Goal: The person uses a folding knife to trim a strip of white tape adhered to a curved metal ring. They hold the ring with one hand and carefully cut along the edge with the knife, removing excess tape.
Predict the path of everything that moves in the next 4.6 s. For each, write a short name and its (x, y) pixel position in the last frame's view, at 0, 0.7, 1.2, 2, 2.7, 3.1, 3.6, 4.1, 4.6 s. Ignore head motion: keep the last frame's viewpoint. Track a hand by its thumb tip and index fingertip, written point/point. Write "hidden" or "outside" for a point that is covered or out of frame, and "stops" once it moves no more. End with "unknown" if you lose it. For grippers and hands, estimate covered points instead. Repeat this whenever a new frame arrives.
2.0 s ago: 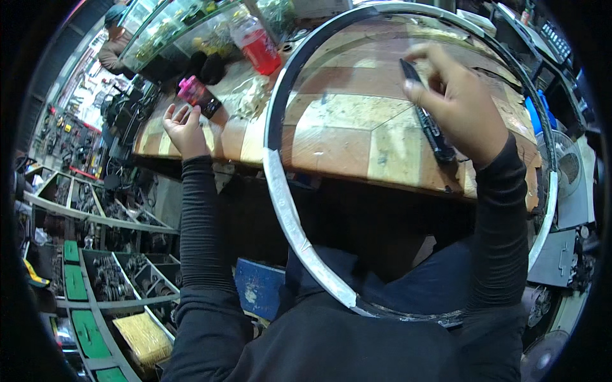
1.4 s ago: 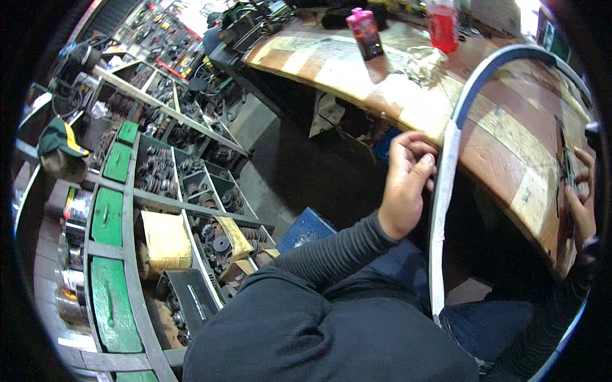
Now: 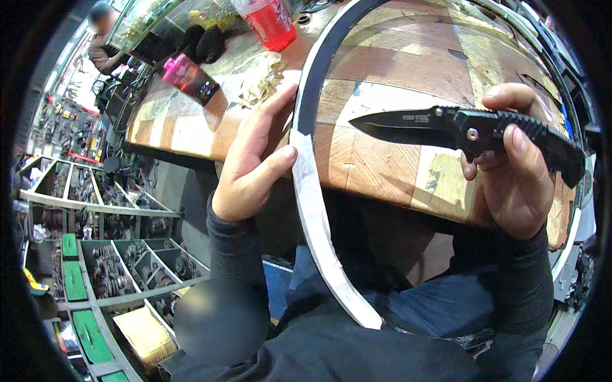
black folding knife: (464, 131) (497, 151) (467, 145) (374, 112) (369, 112) (363, 111) (353, 103) (348, 97) (345, 90)
left hand: (292, 147)/(291, 88) (292, 152)/(286, 91) (283, 152)/(285, 93) (311, 180)/(287, 96) (309, 170)/(288, 96) (316, 178)/(288, 94) (318, 184)/(290, 96) (316, 187)/(290, 103) (316, 187)/(288, 103)
right hand: (520, 111)/(486, 75) (532, 169)/(503, 114) (475, 170)/(475, 108) (404, 132)/(404, 70) (394, 124)/(401, 71) (399, 121)/(401, 71) (394, 107)/(394, 58) (386, 94)/(390, 51) (381, 89)/(392, 52)

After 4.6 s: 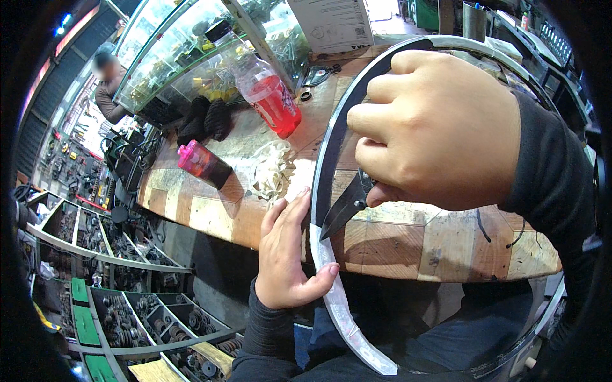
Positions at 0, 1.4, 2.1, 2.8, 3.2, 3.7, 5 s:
black folding knife: (358, 191) (360, 189) (367, 197) (384, 225) (401, 224) (413, 255) (408, 251)
left hand: (335, 269)/(303, 194) (334, 267)/(300, 194) (331, 266)/(296, 197) (332, 264)/(296, 194) (334, 265)/(296, 194) (333, 264)/(289, 188) (333, 264)/(292, 190)
right hand: (390, 183)/(398, 146) (384, 177)/(401, 148) (389, 185)/(408, 160) (405, 227)/(429, 214) (445, 253)/(421, 216) (438, 283)/(394, 254) (437, 279)/(390, 250)

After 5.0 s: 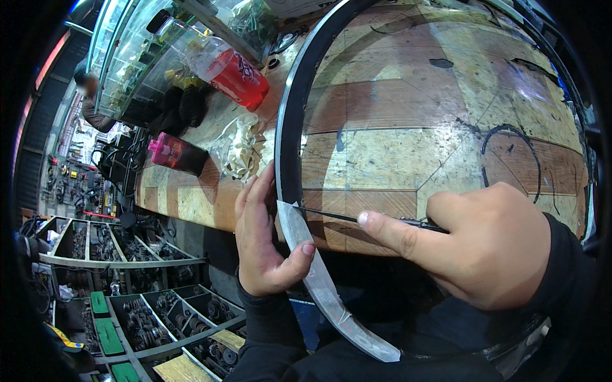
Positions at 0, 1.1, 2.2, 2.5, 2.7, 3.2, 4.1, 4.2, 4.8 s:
black folding knife: (397, 223) (351, 245) (360, 293) (360, 300) (363, 300) (364, 308) (370, 325) (370, 329) (375, 327)
left hand: (313, 242)/(264, 165) (311, 241)/(264, 163) (307, 285)/(267, 161) (307, 285)/(268, 159) (310, 285)/(270, 157) (307, 286)/(267, 158) (307, 286)/(267, 152) (307, 288)/(265, 152) (309, 286)/(262, 151)
right hand: (436, 255)/(373, 222) (411, 300)/(366, 238) (389, 312)/(359, 267) (389, 317)/(357, 277) (387, 313)/(360, 274) (393, 327)/(362, 291) (400, 350)/(369, 312) (401, 351)/(370, 311) (411, 362)/(378, 318)

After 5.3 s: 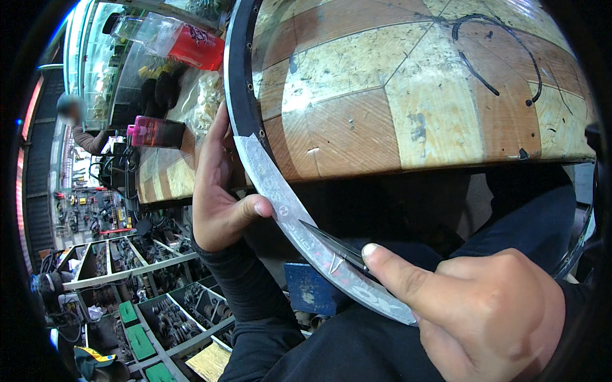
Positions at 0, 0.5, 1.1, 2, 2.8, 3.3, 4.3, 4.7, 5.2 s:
black folding knife: (360, 261) (368, 272) (374, 284) (390, 292) (411, 304) (417, 308) (445, 321) (436, 322) (443, 325)
left hand: (278, 216)/(222, 104) (279, 215)/(221, 102) (271, 212)/(214, 108) (269, 211)/(211, 108) (276, 206)/(217, 101) (270, 203)/(216, 101) (266, 202)/(217, 102) (263, 202)/(214, 100) unknown
right hand: (419, 310)/(371, 250) (432, 320)/(383, 264) (435, 328)/(390, 284) (450, 324)/(407, 287) (462, 340)/(420, 295) (470, 339)/(429, 299) (489, 345)/(451, 315) (487, 338)/(449, 318) (493, 344)/(449, 323)

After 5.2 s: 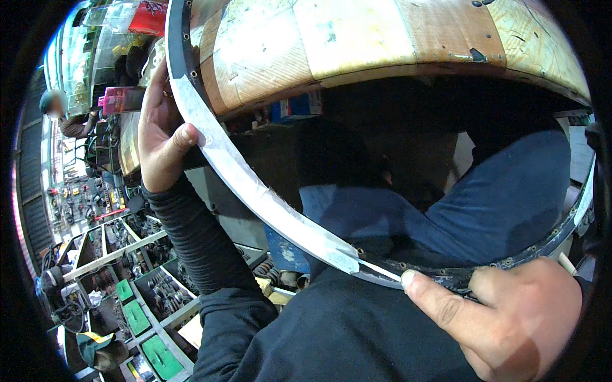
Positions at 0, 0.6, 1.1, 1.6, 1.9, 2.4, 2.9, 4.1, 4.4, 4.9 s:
black folding knife: (399, 279) (408, 285) (422, 290) (509, 189) (511, 202) (517, 189) (513, 189) outside outside outside
large black and silver metal ring: (180, 79) (180, 78) (181, 79) (179, 63) (178, 76) (180, 77) (178, 81) (184, 73) stops
narrow strip of white tape: hidden hidden hidden hidden hidden (344, 254) (335, 243) (202, 54) (173, 8) outside
right hand: (468, 315)/(404, 276) (479, 316)/(416, 284) (497, 305)/(448, 278) (549, 228)/(518, 164) (547, 234)/(524, 183) (551, 222)/(525, 166) (548, 219)/(520, 164) outside outside outside

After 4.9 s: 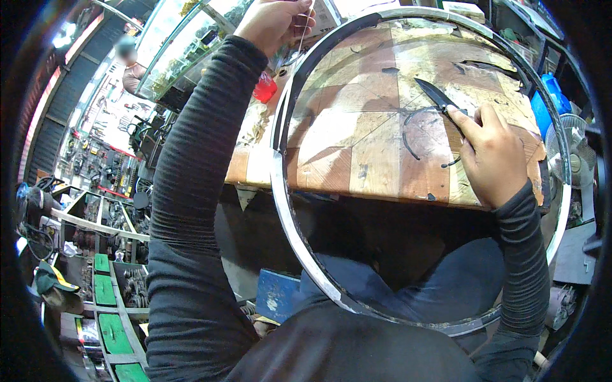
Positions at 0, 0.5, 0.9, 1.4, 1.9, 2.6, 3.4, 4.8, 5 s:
black folding knife: (451, 110) (448, 109) (450, 108) (450, 110) (449, 114) (451, 115) (458, 117) (340, 141) (331, 137)
narrow strip of white tape: (301, 43) (226, 56) (230, 75) (247, 121) (252, 124) (250, 130) hidden hidden hidden
left hand: (303, 1)/(304, 2) outside (200, 65)/(207, 62) (260, 133)/(253, 127) (253, 134)/(249, 129) (250, 135)/(245, 131) (232, 143)/(224, 138) (305, 196)/(285, 143) (308, 192)/(286, 144)
right hand: (470, 139)/(456, 110) (471, 141)/(457, 110) (472, 140)/(459, 109) (472, 142)/(459, 112) (466, 145)/(457, 116) (465, 142)/(462, 118) (474, 142)/(470, 108) (362, 137)/(326, 129) (352, 133)/(318, 126)

